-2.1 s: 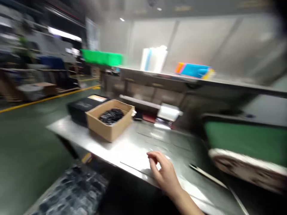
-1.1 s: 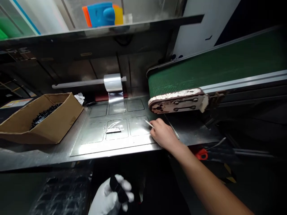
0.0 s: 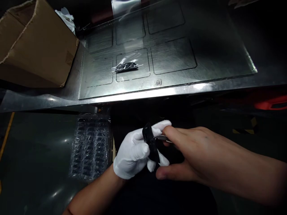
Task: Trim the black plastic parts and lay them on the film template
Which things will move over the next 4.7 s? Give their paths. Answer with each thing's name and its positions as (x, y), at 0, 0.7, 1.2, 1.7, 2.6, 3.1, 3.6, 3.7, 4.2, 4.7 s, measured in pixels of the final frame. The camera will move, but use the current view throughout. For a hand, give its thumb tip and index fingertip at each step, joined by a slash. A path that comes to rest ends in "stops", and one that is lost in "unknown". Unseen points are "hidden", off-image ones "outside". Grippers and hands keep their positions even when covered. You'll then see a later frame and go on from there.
cream-handled utility knife: (166, 139) (162, 140) (160, 145) (167, 125) (165, 125) (155, 128) (159, 128) (160, 128) (159, 129) (159, 130)
black trapezoid plastic part: (151, 143) (149, 141) (147, 138) (150, 140) (152, 144) (148, 144) (133, 127) stops
left hand: (152, 144)/(165, 127) (148, 140)/(164, 126) (147, 139)/(162, 127) (150, 142)/(160, 131) (153, 140)/(162, 137) (149, 140)/(157, 139) (132, 128)/(135, 118) stops
right hand: (157, 175)/(170, 151) (151, 164)/(171, 149) (150, 163)/(169, 152) (178, 132)/(160, 118) (182, 126)/(163, 123) (161, 129)/(157, 122) unknown

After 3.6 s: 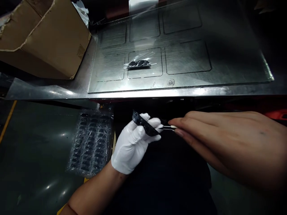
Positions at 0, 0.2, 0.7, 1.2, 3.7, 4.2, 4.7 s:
cream-handled utility knife: (170, 127) (170, 128) (168, 129) (168, 130) (271, 63) stops
red air blow gun: (277, 115) (277, 115) (277, 115) (277, 115) hidden (192, 136) (219, 130)
left hand: (145, 125)/(146, 115) (146, 126)/(147, 117) (146, 126)/(147, 117) (145, 125)/(146, 117) (163, 108)/(163, 110) (156, 115)/(156, 116) (157, 117)/(157, 117)

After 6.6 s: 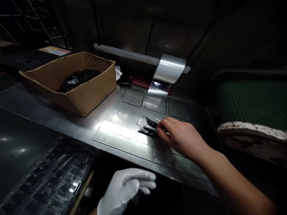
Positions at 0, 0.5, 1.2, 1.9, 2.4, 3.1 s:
cream-handled utility knife: hidden hidden (236, 172) (146, 122) (190, 142) (203, 147)
black trapezoid plastic part: (147, 132) (147, 132) (147, 132) (147, 132) (147, 132) (135, 146)
left hand: (139, 178)/(151, 175) (147, 180)/(154, 183) (126, 130)/(126, 128) (139, 125)/(144, 120) (139, 124)/(143, 119) (138, 139)/(143, 146)
right hand: (160, 129)/(162, 131) (159, 125)/(159, 128) (240, 179)/(231, 166) (153, 126)/(148, 124) (210, 149)/(193, 142) (213, 157)/(206, 145)

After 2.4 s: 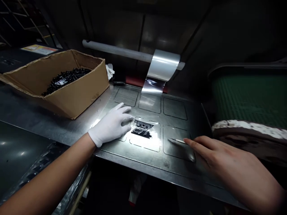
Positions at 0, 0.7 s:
cream-handled utility knife: (184, 142) (211, 157)
black trapezoid plastic part: (141, 133) (128, 151)
left hand: (131, 125)/(135, 120) (129, 141)/(135, 149)
right hand: (204, 149)/(187, 142) (207, 157)/(200, 144)

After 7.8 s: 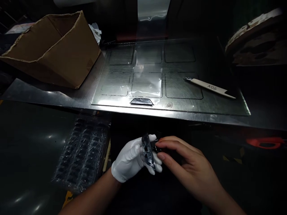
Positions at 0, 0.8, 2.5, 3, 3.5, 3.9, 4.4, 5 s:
cream-handled utility knife: (210, 87) (210, 87) (210, 87) (210, 87) (197, 85) (178, 140) (165, 154) (163, 157)
black trapezoid plastic part: (148, 150) (153, 158) hidden hidden hidden (166, 153) (164, 163) (158, 166)
left hand: (136, 143)/(154, 138) (152, 162)/(161, 147) unknown
right hand: (160, 154)/(155, 146) (162, 157)/(158, 153) unknown

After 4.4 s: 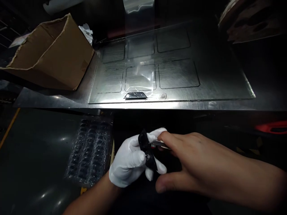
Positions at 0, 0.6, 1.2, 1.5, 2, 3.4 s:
cream-handled utility knife: (161, 145) (160, 149) (160, 151) (172, 131) (163, 135) (160, 137)
black trapezoid plastic part: (148, 150) (145, 152) (144, 148) (147, 145) (152, 147) (145, 144)
left hand: (148, 155)/(162, 132) (150, 156)/(162, 138) (142, 150)/(155, 136) (149, 151)/(157, 137) (160, 155)/(162, 147) (152, 150)/(155, 137)
right hand: (156, 189)/(164, 158) (147, 170)/(161, 152) (150, 172)/(168, 159) (178, 135)/(161, 125) (169, 137)/(159, 130) (162, 143)/(163, 142)

